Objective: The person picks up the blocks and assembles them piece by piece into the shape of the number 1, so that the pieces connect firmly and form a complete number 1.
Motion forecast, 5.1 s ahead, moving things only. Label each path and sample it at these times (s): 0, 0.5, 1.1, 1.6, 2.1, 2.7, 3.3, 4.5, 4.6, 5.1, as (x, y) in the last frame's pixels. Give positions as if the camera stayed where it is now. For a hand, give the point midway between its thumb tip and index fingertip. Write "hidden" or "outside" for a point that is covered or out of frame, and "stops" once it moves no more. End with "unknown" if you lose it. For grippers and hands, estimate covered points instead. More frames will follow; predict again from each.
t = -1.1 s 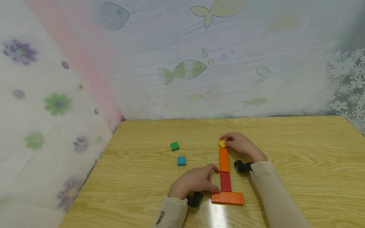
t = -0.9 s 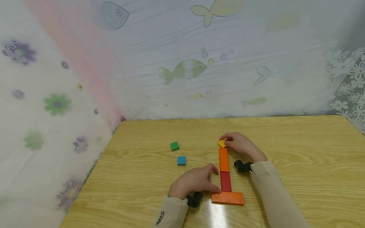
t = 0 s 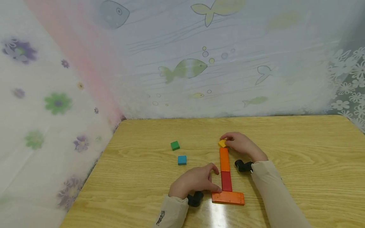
left hand: (218, 182) (218, 182) (219, 180) (219, 179) (219, 179) (214, 174) (208, 170) (183, 156) (182, 157) (177, 157)

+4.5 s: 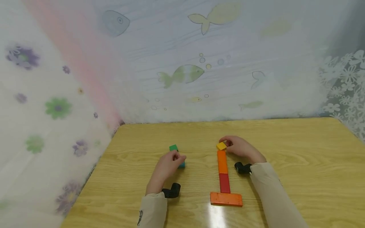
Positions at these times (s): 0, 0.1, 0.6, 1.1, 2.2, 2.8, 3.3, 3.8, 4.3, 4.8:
blue square block: (182, 165) (182, 165) (182, 165) (181, 163) (185, 163) (187, 163) (190, 161) (194, 158) (199, 151) (201, 149)
left hand: (181, 159) (181, 159) (175, 160) (178, 161) (184, 162) (185, 163) (189, 161) (193, 157) (199, 151) (201, 148)

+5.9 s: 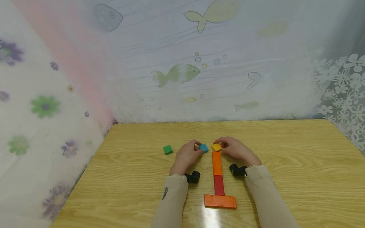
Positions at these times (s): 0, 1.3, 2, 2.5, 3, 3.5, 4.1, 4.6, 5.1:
left hand: (201, 147) (206, 147) (207, 148) (207, 148) (206, 147) (205, 145) (190, 141) (169, 140) (167, 146)

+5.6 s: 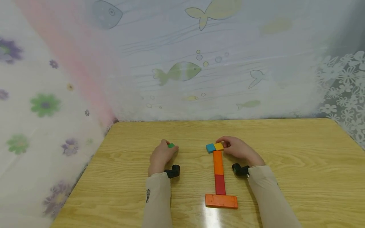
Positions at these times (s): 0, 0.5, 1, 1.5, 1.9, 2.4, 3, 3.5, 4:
green square block: (171, 146) (175, 146) (180, 146) (183, 147) (187, 147) (187, 147) (191, 148) (196, 149) (200, 150)
left hand: (172, 146) (176, 146) (179, 146) (182, 145) (186, 145) (186, 146) (188, 148) (195, 150) (199, 151)

